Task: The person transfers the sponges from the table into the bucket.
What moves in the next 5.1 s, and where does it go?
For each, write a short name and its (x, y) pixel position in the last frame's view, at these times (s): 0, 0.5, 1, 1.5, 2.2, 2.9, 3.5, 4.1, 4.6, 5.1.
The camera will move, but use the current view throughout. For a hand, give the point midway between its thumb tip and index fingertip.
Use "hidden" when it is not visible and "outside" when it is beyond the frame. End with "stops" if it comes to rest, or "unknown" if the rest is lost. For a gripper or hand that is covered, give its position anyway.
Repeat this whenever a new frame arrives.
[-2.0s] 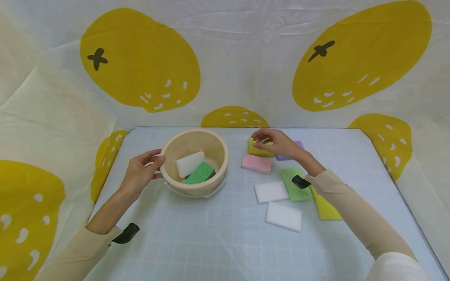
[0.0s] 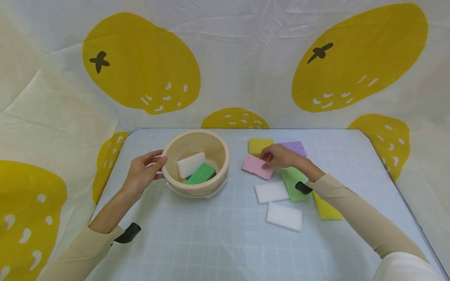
pink sponge: (258, 166) (258, 159) (256, 148) (247, 136) (222, 130) (200, 139) (193, 151) (197, 173) stops
right hand: (261, 164) (263, 158) (261, 146) (253, 135) (228, 129) (205, 135) (196, 148) (197, 168) (198, 171) (196, 162)

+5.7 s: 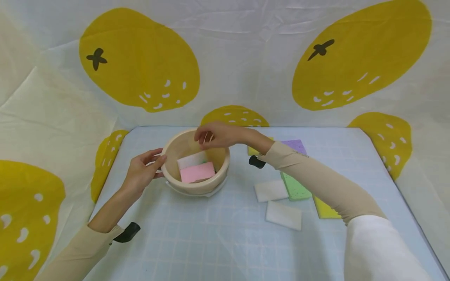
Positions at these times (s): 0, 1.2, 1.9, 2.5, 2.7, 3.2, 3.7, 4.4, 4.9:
yellow sponge: (256, 148) (256, 148) (256, 148) (256, 148) (256, 148) (259, 146) (260, 148) (259, 142) (258, 132)
right hand: (197, 146) (236, 128) (254, 130) (262, 136) (262, 138) (263, 142) (265, 142) (266, 135) (266, 128)

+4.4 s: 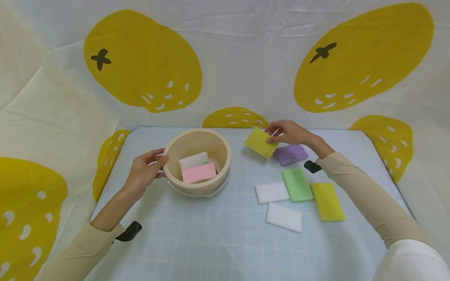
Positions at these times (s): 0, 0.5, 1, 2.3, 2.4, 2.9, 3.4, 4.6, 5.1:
yellow sponge: (262, 143) (261, 133) (251, 128) (204, 139) (202, 141) (197, 152) (196, 156) stops
right hand: (268, 137) (268, 129) (259, 123) (208, 132) (206, 134) (196, 144) (193, 148) (213, 134) (228, 134)

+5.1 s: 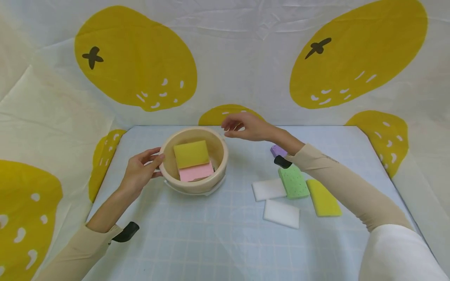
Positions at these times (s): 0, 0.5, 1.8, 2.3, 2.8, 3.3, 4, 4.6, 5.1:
white sponge: (269, 190) (269, 190) (269, 190) (268, 189) (269, 191) (268, 188) (265, 176) (260, 161) (248, 150)
right hand: (224, 132) (238, 137) (261, 174) (264, 186) (264, 188) (266, 183) (265, 170) (261, 154) (249, 143)

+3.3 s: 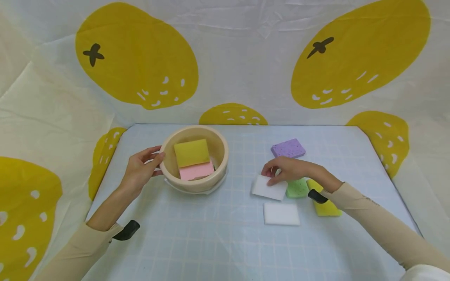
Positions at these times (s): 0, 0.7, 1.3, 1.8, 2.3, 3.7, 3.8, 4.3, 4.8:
white sponge: (269, 187) (267, 176) (262, 160) (250, 149) (228, 139) (201, 166) stops
right hand: (267, 183) (266, 169) (262, 153) (250, 142) (228, 131) (196, 162) (196, 162) (199, 158) (214, 148)

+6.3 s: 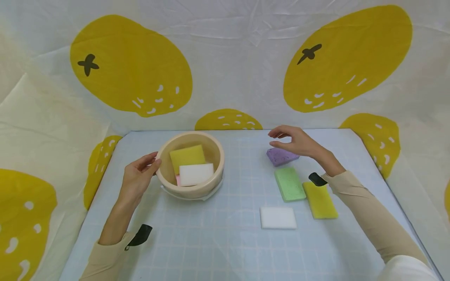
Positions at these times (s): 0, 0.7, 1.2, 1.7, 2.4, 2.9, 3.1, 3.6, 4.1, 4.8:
purple sponge: (282, 155) (282, 155) (283, 155) (285, 155) (285, 151) (279, 146) (276, 145) (263, 140) (240, 134) (206, 136)
right hand: (272, 142) (283, 146) (282, 150) (286, 151) (290, 147) (286, 143) (284, 141) (273, 137) (251, 130) (217, 130)

